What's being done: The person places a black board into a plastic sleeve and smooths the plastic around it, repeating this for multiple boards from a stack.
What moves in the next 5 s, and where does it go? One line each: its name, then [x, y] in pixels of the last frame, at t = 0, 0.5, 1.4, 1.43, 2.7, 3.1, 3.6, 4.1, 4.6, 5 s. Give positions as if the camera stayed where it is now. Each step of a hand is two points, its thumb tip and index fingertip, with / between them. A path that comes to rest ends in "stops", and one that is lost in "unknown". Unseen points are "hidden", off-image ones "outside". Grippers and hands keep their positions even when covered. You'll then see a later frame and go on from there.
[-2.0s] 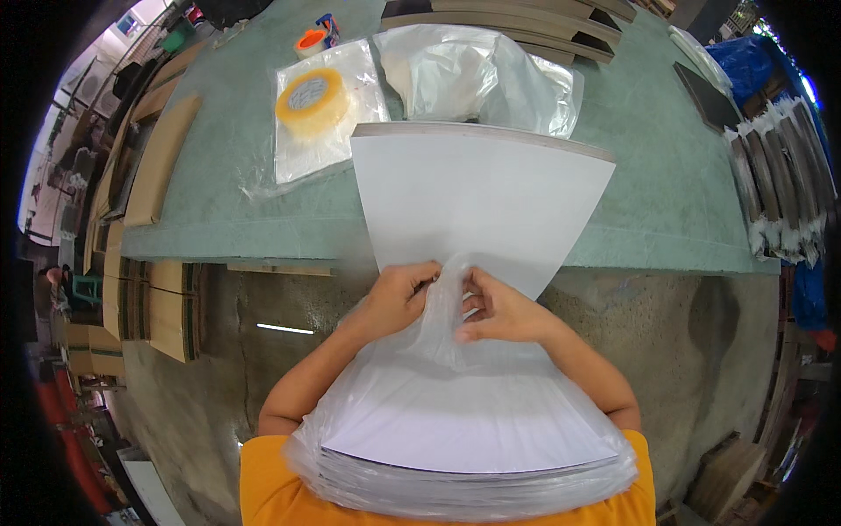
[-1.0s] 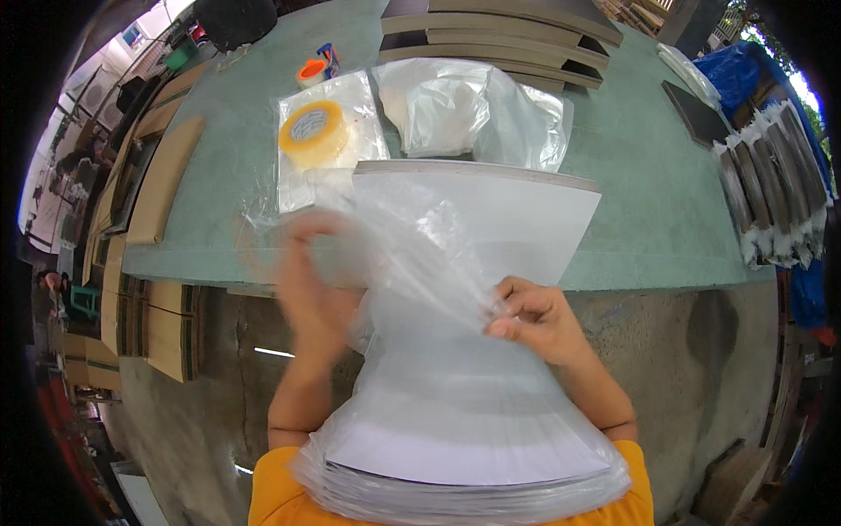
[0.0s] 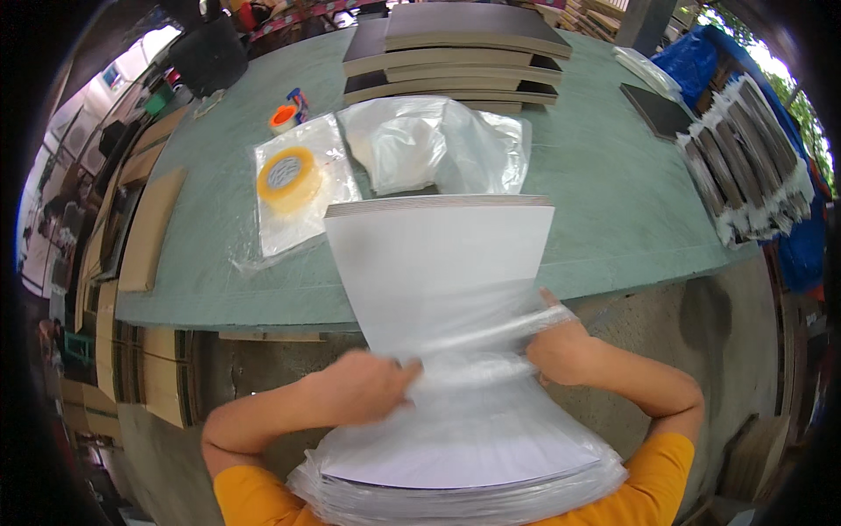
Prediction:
clear plastic sleeve: [473, 352] [390, 269] [445, 390] [448, 399] [438, 419] [441, 418] [440, 416] [436, 417] [454, 439] [454, 439]
black and white board: [444, 276] [444, 276] [451, 388] [454, 397] [438, 419] [441, 418] [440, 416] [436, 417] [454, 439] [454, 439]
clear plastic sleeve: hidden hidden hidden hidden [458, 150] [447, 151] [437, 124] [269, 36] [444, 339] [421, 303]
left hand: [395, 404]/[399, 390] [286, 252]/[280, 209] [354, 365]/[357, 362] [348, 361]/[353, 359] [459, 104]/[453, 102] [453, 162]/[458, 152] [438, 57]/[438, 57] [169, 38]/[192, 21] [431, 310]/[435, 321] [369, 258]/[384, 261]
right hand: [538, 379]/[537, 360] [546, 275]/[519, 223] [518, 347]/[514, 343] [523, 339]/[520, 336] [457, 378]/[447, 374] [458, 378]/[447, 375] [458, 378]/[449, 373] [460, 376]/[451, 371] [508, 265]/[447, 287] [496, 323]/[490, 323]

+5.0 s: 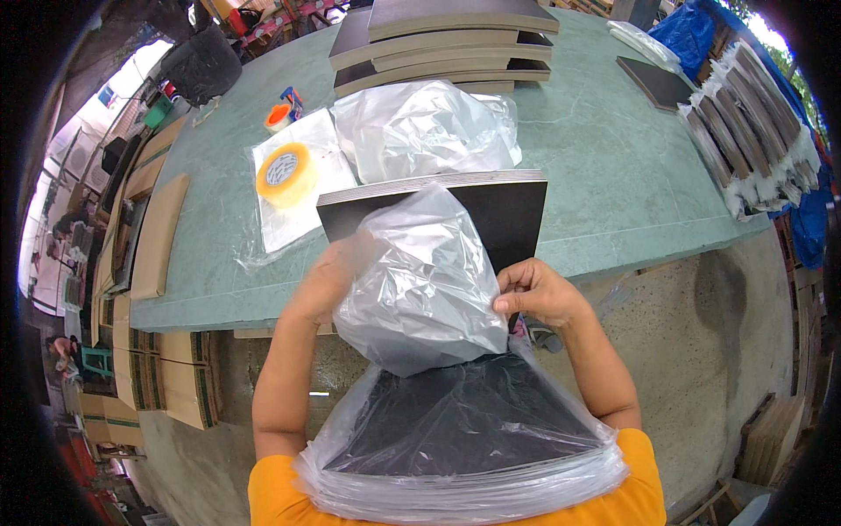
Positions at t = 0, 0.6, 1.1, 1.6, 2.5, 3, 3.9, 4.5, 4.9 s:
clear plastic sleeve: [420, 283] [466, 283] [433, 330] [450, 312] [417, 347] [449, 301] [419, 242] [461, 388] [458, 412]
black and white board: [493, 237] [493, 237] [493, 237] [493, 237] [493, 237] [493, 237] [425, 275] [467, 391] [464, 417]
clear plastic sleeve: hidden hidden [316, 321] [320, 327] [313, 308] [310, 300] [255, 311] [309, 340] [353, 378]
left hand: [366, 240]/[384, 244] [349, 310]/[354, 303] [466, 296]/[459, 296] [472, 299]/[462, 295] [417, 303]/[428, 309] [381, 355]/[381, 342] [323, 242]/[325, 193] [373, 366]/[383, 359] [374, 353]/[370, 344]
right hand: [496, 301]/[491, 302] [618, 227]/[605, 235] [479, 258]/[476, 270] [479, 264]/[473, 271] [484, 430]/[465, 435] [535, 315]/[513, 286] [585, 228]/[543, 170] [540, 343]/[530, 342] [520, 353]/[516, 349]

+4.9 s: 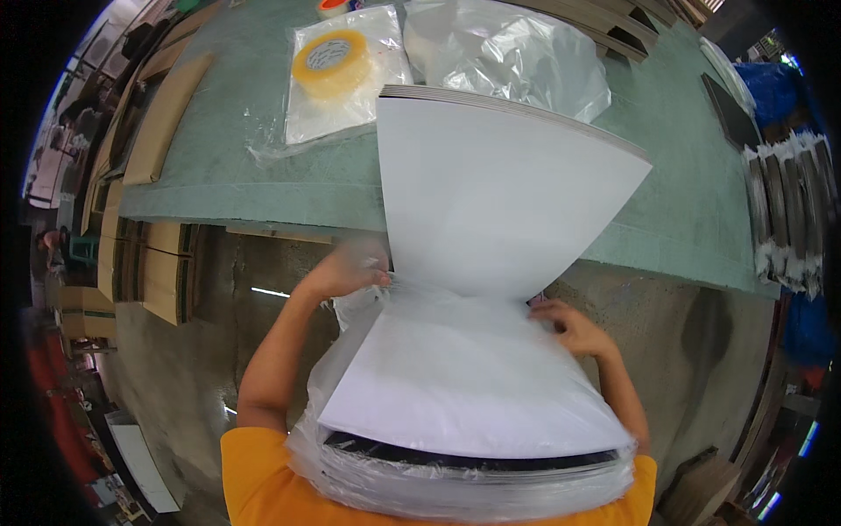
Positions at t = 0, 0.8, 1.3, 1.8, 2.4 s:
clear plastic sleeve: [467, 375] [486, 390] stops
black and white board: [467, 379] [482, 390] stops
clear plastic sleeve: [355, 309] [382, 298] [518, 227] [496, 262] [555, 279]
left hand: [386, 285]/[383, 273] [391, 463]/[412, 472] [537, 228]/[548, 154] [472, 258]/[491, 184] [529, 266]/[542, 227]
right hand: [541, 326]/[537, 320] [554, 455]/[496, 429] [511, 271]/[502, 233] [542, 272]/[537, 245] [569, 229]/[554, 223]

